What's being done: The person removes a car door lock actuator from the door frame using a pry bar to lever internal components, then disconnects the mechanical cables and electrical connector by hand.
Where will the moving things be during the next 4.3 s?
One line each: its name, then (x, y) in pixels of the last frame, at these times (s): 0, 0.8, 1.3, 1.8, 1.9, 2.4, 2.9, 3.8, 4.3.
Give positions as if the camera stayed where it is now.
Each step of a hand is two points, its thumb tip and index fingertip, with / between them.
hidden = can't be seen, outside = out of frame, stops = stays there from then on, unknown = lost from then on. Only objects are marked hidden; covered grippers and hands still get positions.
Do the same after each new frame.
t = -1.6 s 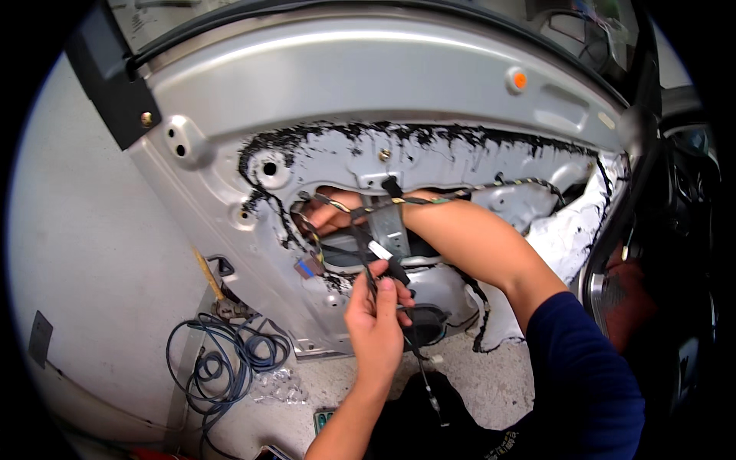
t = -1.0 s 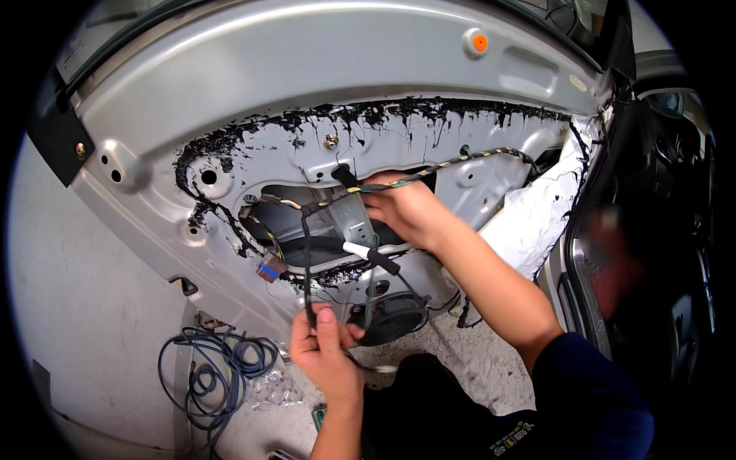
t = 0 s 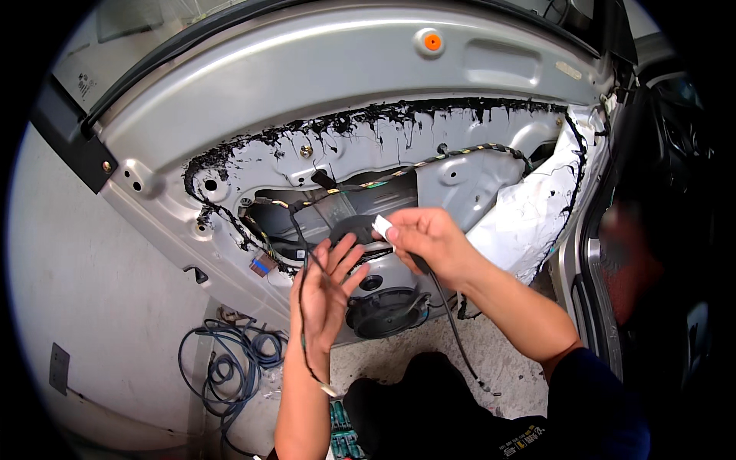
worn black door lock actuator with white label: hidden hidden hidden hidden hidden hidden (289, 222) (312, 236) (307, 226)
foam-sleeved black cable with white tag: (383, 228) (309, 225) (291, 255) (317, 285) (309, 280) (306, 281) (289, 303) (392, 302) (383, 302)
thin black wire with white connector: (302, 305) (317, 280) stops
left hand: (318, 249)/(334, 239) (296, 222)/(289, 230) (290, 232)/(286, 237) (296, 231)/(293, 233) (292, 228)/(287, 229) (266, 226)/(270, 223) (290, 238)/(290, 235) (304, 275)/(316, 244) (327, 230)/(307, 238)
right hand: (386, 231)/(377, 240) (308, 241)/(298, 237) (294, 284)/(283, 255) (323, 310)/(313, 279) (313, 304)/(305, 274) (316, 307)/(307, 264) (373, 235)/(364, 211) (349, 275)/(326, 257) (347, 287)/(320, 257)

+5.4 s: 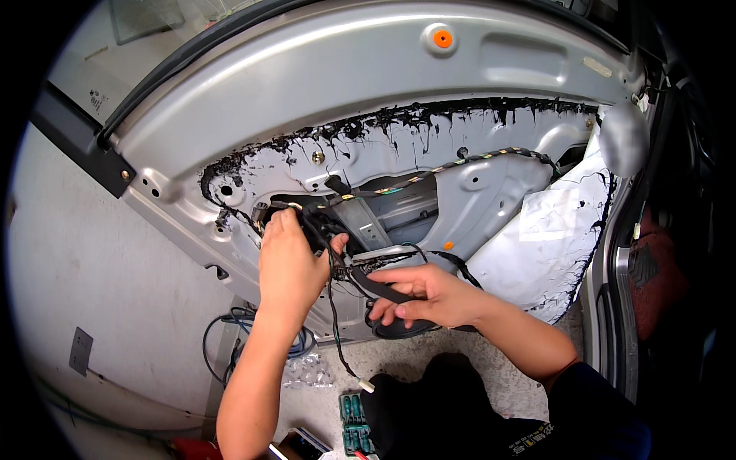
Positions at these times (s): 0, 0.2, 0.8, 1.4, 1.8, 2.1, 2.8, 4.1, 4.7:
worn black door lock actuator with white label: (313, 232) (315, 244) (306, 250) (291, 287) (432, 413) (441, 428) (443, 378) (456, 374) (462, 376)
foam-sleeved black cable with white tag: (414, 306) (432, 336) (349, 347) hidden hidden hidden (445, 402) (464, 420) (462, 416)
bent metal linkage rod: hidden hidden hidden hidden (374, 338) (365, 400) (409, 387) (428, 376) (451, 400)
thin black wire with white connector: (333, 313) (316, 316) (187, 227) (271, 303) (271, 303) (271, 303) hidden hidden hidden
left hand: (339, 239)/(297, 221) (339, 254)/(291, 235) (292, 229)/(275, 227) (225, 263)/(236, 247) (311, 344)/(302, 322) (385, 396)/(410, 369) (416, 387)/(415, 384) (420, 385)/(421, 383) (446, 413)/(444, 409)
right hand: (398, 313)/(368, 277) (394, 326)/(371, 286) (337, 268)/(319, 289) (317, 330)/(320, 352) (440, 397)/(422, 388) (458, 407)/(443, 405) (455, 407)/(432, 395) (459, 392)/(453, 401) (458, 398)/(459, 395)

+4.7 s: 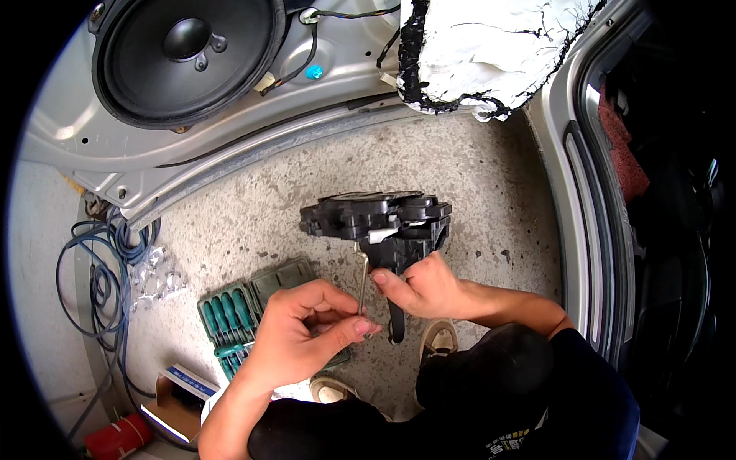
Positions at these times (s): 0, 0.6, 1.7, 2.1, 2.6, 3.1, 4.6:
worn black door lock actuator with white label: (379, 223) (380, 244) (408, 257) (393, 273) hidden hidden hidden
foam-sleeved black cable with white tag: (397, 322) (476, 274) (477, 287) (462, 302) hidden hidden hidden
bent metal linkage rod: (363, 287) (200, 330) hidden hidden hidden (80, 305) (295, 273)
new black door lock actuator with blue label: hidden hidden (179, 404) (147, 408) (309, 333) (330, 239) (349, 196)
left hand: (360, 323)/(352, 313) (205, 344)/(205, 341) (165, 402)/(159, 400) (130, 428)/(116, 416) (265, 311)/(182, 309) (68, 304)/(125, 260) (298, 311)/(291, 300)
right hand: (376, 279)/(376, 273) (404, 253)/(427, 259) (434, 256)/(441, 256) (300, 272)/(290, 248) (330, 218)/(268, 298) (430, 171)/(298, 236) (418, 298)/(373, 117)

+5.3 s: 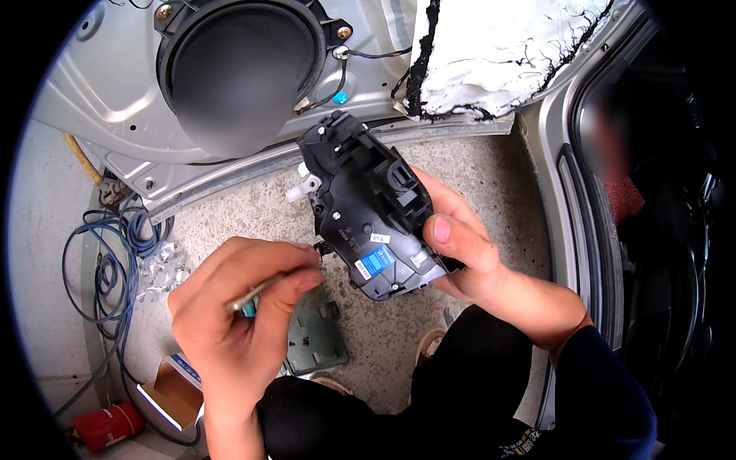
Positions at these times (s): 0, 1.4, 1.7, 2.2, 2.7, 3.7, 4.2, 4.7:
bent metal linkage rod: (259, 291) (248, 243) (276, 246) (306, 249) (358, 255) (316, 286) (335, 275) (279, 236)
new black door lock actuator with blue label: (370, 207) (370, 229) (369, 231) (365, 224) (361, 246) (371, 212) (405, 188) (395, 221)
left hand: (310, 269)/(298, 257) (289, 237)/(248, 236) (326, 257)/(281, 261) (340, 256)/(302, 269) (347, 278)/(336, 266) (313, 269)/(306, 263) (335, 275)/(335, 273) (246, 217)/(275, 198)
right hand: (439, 222)/(362, 173) (426, 197)/(347, 204) (426, 212)/(350, 203) (404, 209)/(348, 199) (383, 205)/(343, 226) (410, 196)/(359, 190) (434, 169)/(381, 169) (462, 203)/(362, 202)

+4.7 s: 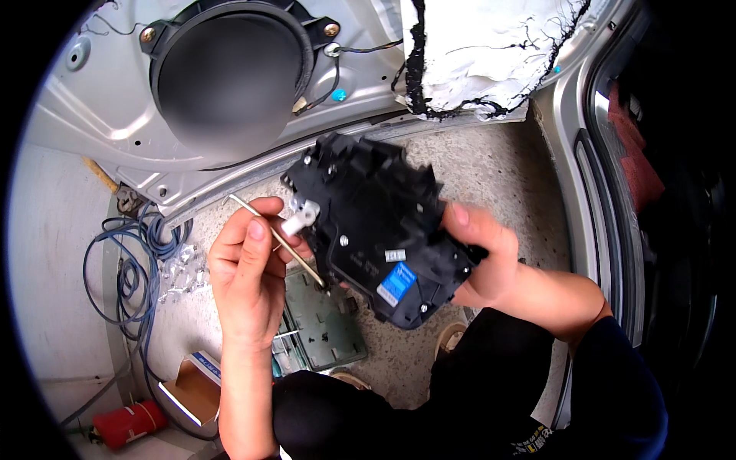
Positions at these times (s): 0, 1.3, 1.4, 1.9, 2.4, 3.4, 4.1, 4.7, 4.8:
worn black door lock actuator with white label: hidden (428, 262) (426, 263) (415, 257) (353, 277) (306, 248) (313, 253) (307, 250) (307, 249)
foam-sleeved black cable with white tag: hidden (497, 301) (497, 303) (494, 279) (481, 220) (414, 246) stops
bent metal linkage rod: (279, 240) (295, 305) (299, 304) (304, 306) hidden hidden hidden hidden hidden
new black door lock actuator with blue label: (377, 228) (330, 308) (331, 310) (321, 311) (319, 330) stops
left hand: (246, 224)/(275, 203) (323, 315)/(323, 305) (324, 318)/(323, 308) (314, 317)/(304, 306) (317, 322)/(303, 251) (244, 320)/(306, 257) (251, 307)/(301, 248) (240, 323)/(299, 247) (244, 327)/(300, 247)
right hand: (460, 201)/(361, 203) (448, 261)/(452, 253) (447, 268)/(451, 264) (434, 261)/(437, 255) (400, 270)/(387, 251) (374, 255)/(362, 227) (374, 254)/(365, 226) stops

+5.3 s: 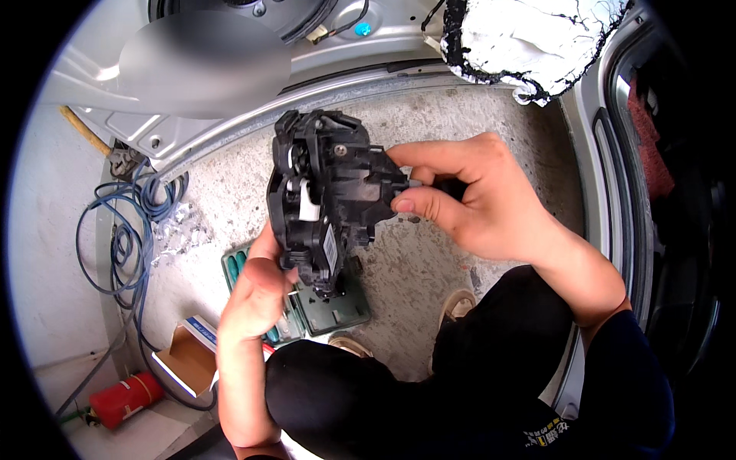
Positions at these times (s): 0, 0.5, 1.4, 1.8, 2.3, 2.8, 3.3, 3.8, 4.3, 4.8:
worn black door lock actuator with white label: (329, 198) (366, 223) (364, 217) (346, 229) (293, 219) (293, 224) (304, 233) (298, 240) (316, 317) (332, 327)
foam-sleeved black cable with white tag: (449, 187) (434, 207) (432, 202) (424, 211) (416, 206) (420, 217) (431, 217) (434, 218) (535, 152) (530, 150)
new black door lock actuator with blue label: (335, 289) (335, 289) (333, 263) (339, 280) (339, 280) (339, 280) (339, 280) (339, 280) hidden hidden
left hand: (233, 270)/(303, 202) (323, 283)/(298, 269) (320, 281)/(316, 274) (316, 271)/(292, 230) (301, 238)/(300, 191) (323, 256)/(285, 200) (327, 272)/(269, 194) (331, 270)/(274, 177) (344, 296)/(256, 312) (355, 319)/(286, 305)
right hand: (406, 201)/(394, 166) (417, 219)/(408, 200) (412, 217)/(406, 200) (401, 220)/(380, 192) (397, 220)/(348, 148) (393, 234)/(401, 222) (394, 232)/(408, 229) (394, 238)/(401, 215) (405, 294)/(422, 241) (445, 325)/(469, 290)

